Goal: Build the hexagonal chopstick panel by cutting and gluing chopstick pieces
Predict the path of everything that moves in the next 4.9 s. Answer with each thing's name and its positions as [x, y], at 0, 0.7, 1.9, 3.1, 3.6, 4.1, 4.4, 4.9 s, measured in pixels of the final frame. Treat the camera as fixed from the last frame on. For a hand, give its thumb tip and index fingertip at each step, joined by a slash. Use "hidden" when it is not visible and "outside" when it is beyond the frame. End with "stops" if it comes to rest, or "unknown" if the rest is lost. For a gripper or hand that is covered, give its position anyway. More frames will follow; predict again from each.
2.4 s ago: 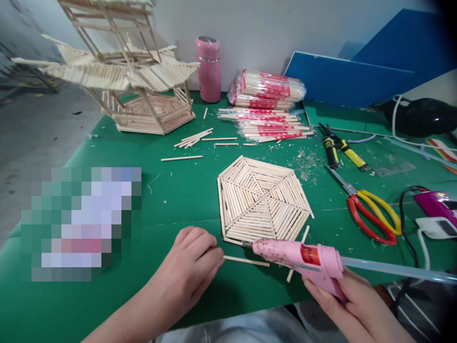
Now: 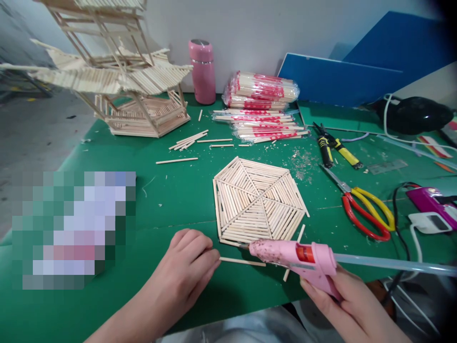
pink hot glue gun: [303, 258] [321, 265] [331, 267] [337, 271] [339, 272] [342, 274] [328, 266] [346, 275]
right hand: [307, 289]/[296, 268] [321, 297]/[310, 270] [334, 302]/[328, 275] [337, 301]/[329, 276] unknown

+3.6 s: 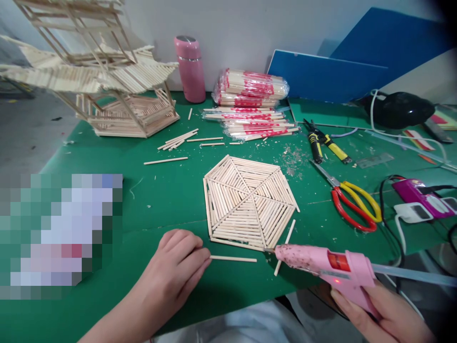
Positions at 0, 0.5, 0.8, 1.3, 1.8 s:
pink hot glue gun: [329, 265] [331, 266] [317, 260] [334, 267] hidden

